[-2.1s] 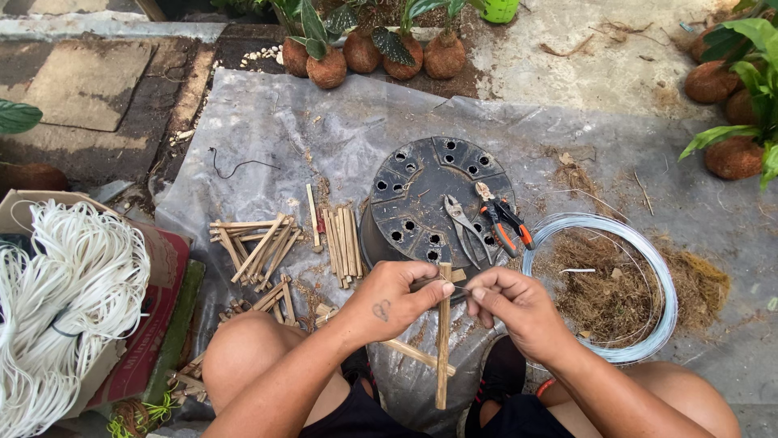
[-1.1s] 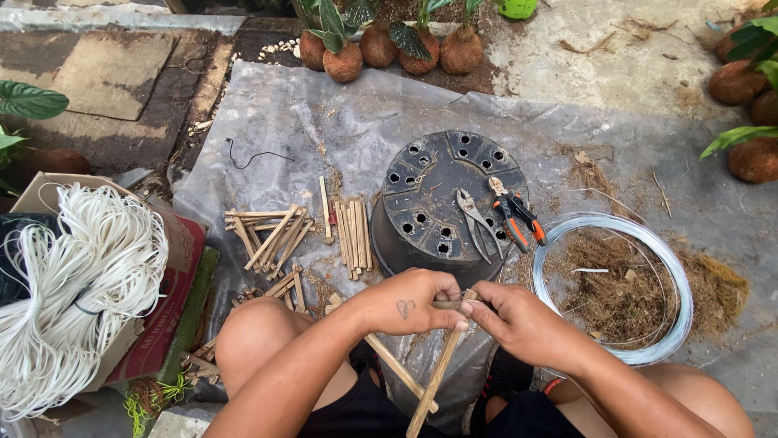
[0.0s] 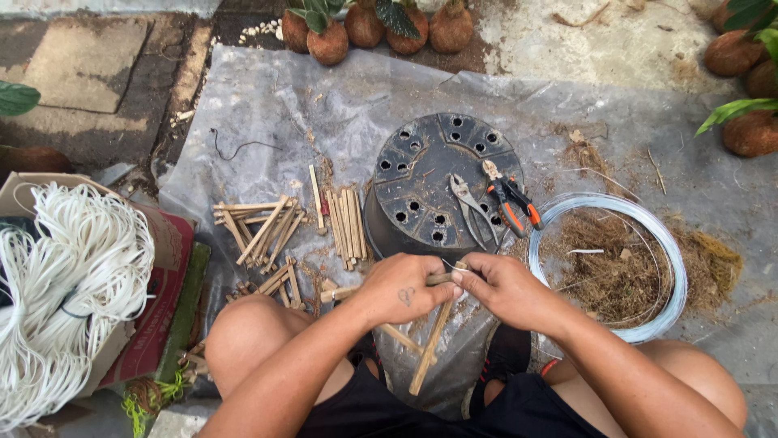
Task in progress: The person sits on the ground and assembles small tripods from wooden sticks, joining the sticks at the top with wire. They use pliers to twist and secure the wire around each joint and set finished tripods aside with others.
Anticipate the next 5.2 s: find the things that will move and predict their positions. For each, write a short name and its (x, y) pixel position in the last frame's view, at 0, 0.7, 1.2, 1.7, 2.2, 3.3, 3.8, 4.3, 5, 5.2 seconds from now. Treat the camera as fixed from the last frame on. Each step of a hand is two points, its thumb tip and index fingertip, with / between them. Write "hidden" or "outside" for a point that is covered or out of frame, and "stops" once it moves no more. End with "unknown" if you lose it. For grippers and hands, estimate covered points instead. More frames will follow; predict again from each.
wooden stick tripod: (428, 326) (430, 311) (431, 316) (428, 321) (429, 324) (434, 324) (433, 335) (419, 350) (424, 335) (424, 344)
left hand: (461, 291)/(437, 290) (456, 282)/(440, 284) (454, 280)/(439, 281) (453, 287)/(437, 284) (455, 288)/(441, 287) (456, 282)/(439, 287) (450, 293)/(438, 302) (458, 320)/(440, 322) (446, 296)/(438, 298) (443, 295)/(436, 306)
right hand: (456, 277)/(463, 284) (483, 265)/(480, 278) (467, 276)/(474, 290) (460, 279)/(461, 294) (461, 283)/(461, 297) (462, 288)/(459, 295) (466, 294)/(462, 300) (458, 288)/(461, 281) (478, 317)/(467, 308) (475, 320)/(462, 312)

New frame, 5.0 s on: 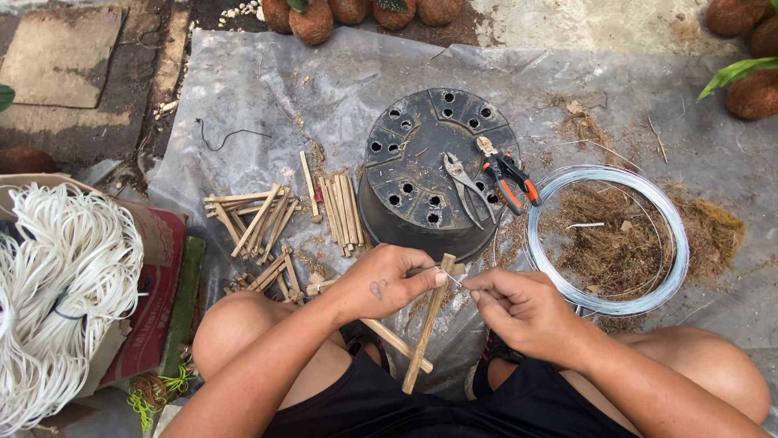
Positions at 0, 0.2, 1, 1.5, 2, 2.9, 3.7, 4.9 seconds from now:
wooden stick tripod: (423, 319) (424, 327) (416, 344) (415, 322) (417, 343) (419, 353) (422, 329) (373, 276)
left hand: (443, 279)/(436, 281) (440, 278)/(434, 289) (452, 315)/(438, 316) (441, 282)/(429, 284) (432, 286)/(424, 303) (449, 301)/(443, 302) (438, 277)/(440, 273) (441, 258)/(428, 257)
right hand: (478, 298)/(466, 289) (474, 301)/(461, 294) (456, 277)/(448, 270) (461, 294)/(459, 286) (467, 310)/(461, 307) (449, 278)/(443, 271) (461, 281)/(450, 276) (445, 247)/(452, 256)

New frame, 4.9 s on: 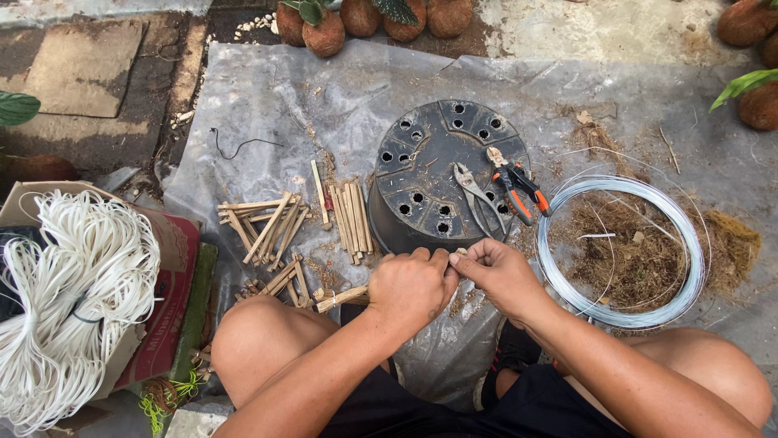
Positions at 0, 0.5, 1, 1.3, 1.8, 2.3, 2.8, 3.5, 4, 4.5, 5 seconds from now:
wooden stick tripod: (383, 285) (380, 286) (378, 292) (377, 290) (377, 297) (411, 313) (391, 296) (389, 299) (389, 301) (386, 295) (409, 279)
orange and black wire cutters: (514, 183) (514, 183) (514, 183) (514, 183) (514, 183) (507, 178) (553, 206) (459, 262) (457, 262) (468, 245) (511, 180)
left hand: (451, 267)/(437, 266) (453, 274)/(439, 264) (442, 280)/(436, 268) (439, 282)/(433, 272) (443, 278)/(426, 281) (440, 281)/(427, 286) (424, 255)/(411, 259) (427, 260)/(411, 261) (425, 263)/(411, 262) (424, 255)/(409, 260) (430, 244)/(416, 248)
right hand: (455, 257)/(462, 265) (458, 264)/(465, 272) (456, 272)/(462, 272) (460, 277)/(466, 275) (461, 270)/(469, 260) (504, 212)/(526, 176) (531, 248)/(525, 226) (482, 293)/(469, 232) (482, 285)/(474, 249) (485, 268)/(471, 236) (516, 185)/(528, 167)

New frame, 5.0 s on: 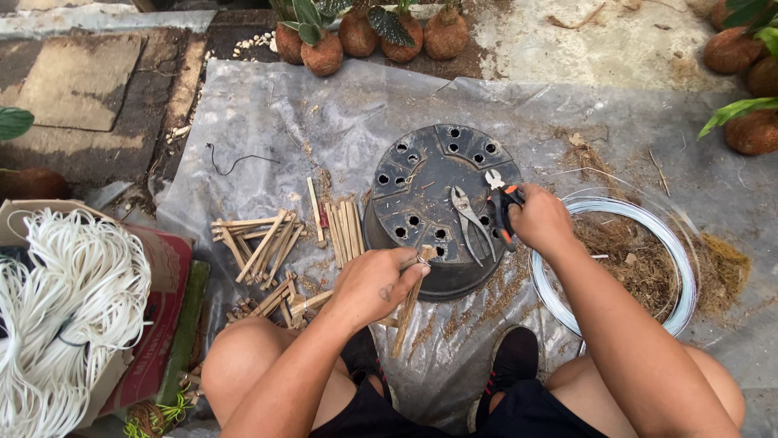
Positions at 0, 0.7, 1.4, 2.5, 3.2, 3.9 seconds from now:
wooden stick tripod: (404, 302) (412, 275) (390, 245) (389, 254) (380, 262) (373, 272)
gray metal pliers: (468, 220) (461, 212) (474, 265) (452, 293) (447, 294) (455, 279)
left hand: (426, 267)/(412, 270) (415, 245)/(404, 228) (408, 241)/(402, 218) (416, 255)/(416, 230) (415, 262)/(399, 254) (412, 270)/(396, 263)
right hand: (511, 206)/(522, 188) (468, 247)/(477, 203) (478, 295)/(446, 274) (479, 318)/(433, 287) (445, 307)/(450, 325) (485, 300)/(479, 279)

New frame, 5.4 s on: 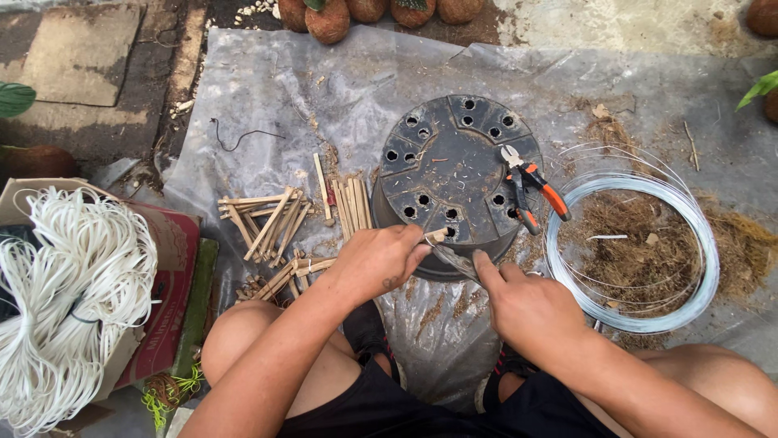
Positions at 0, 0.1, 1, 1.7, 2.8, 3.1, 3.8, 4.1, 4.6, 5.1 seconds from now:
wooden stick tripod: (383, 252) (386, 251) (412, 234) (417, 236) (423, 233) (426, 229) (426, 231) (422, 229) (417, 249) (419, 228)
gray metal pliers: (468, 268) (465, 265) (465, 283) (465, 281) (468, 288) (464, 285) (465, 282) (464, 277) (460, 261) (467, 281)
left hand: (425, 247)/(410, 243) (425, 247)/(410, 243) (424, 237)/(410, 234) (424, 238)/(420, 229) (425, 233)/(424, 224) (425, 232)/(427, 218) (424, 233)/(426, 221) (424, 231)/(423, 225) (424, 242)/(407, 245) (426, 233)/(416, 230)
right hand: (497, 295)/(478, 251) (499, 297)/(477, 248) (481, 294)/(437, 282) (477, 294)/(436, 283) (490, 298)/(438, 290) (481, 295)/(434, 288) (479, 297)/(435, 289) (472, 291)/(439, 286) (477, 290)/(464, 251) (484, 291)/(438, 283)

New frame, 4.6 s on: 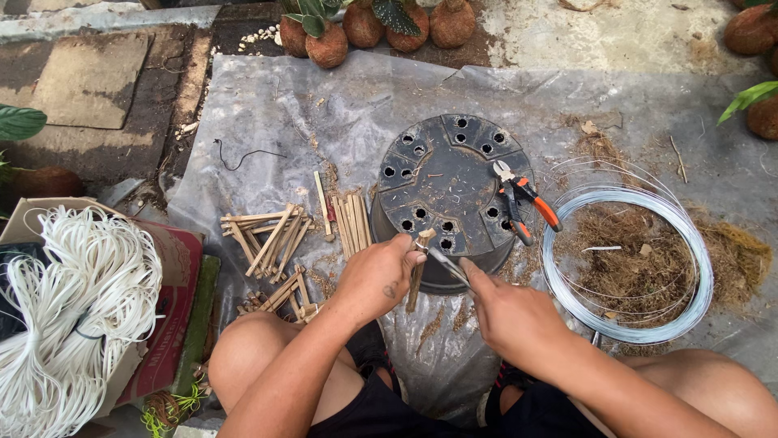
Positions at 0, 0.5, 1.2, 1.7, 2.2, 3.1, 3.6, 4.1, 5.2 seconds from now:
wooden stick tripod: (416, 262) (417, 240) (420, 242) (421, 243) (420, 244) (421, 257) (423, 264) (414, 256) (420, 256)
gray metal pliers: (457, 273) (464, 292) (464, 290) (464, 291) (463, 291) (463, 283) (468, 290) (469, 294) (460, 294)
left hand: (422, 255)/(405, 258) (424, 246)/(414, 243) (425, 247)/(419, 238) (423, 246)/(419, 237) (424, 247)/(421, 237) (423, 251)/(408, 255) (424, 253)/(416, 248) (412, 238)/(434, 233) (415, 241)/(432, 251)
right hand: (475, 301)/(461, 263) (481, 300)/(437, 294) (476, 302)/(436, 300) (477, 303)/(436, 301) (477, 306)/(437, 303) (471, 306)/(457, 299) (475, 308)/(461, 300) (487, 305)/(444, 297) (466, 314)/(444, 303)

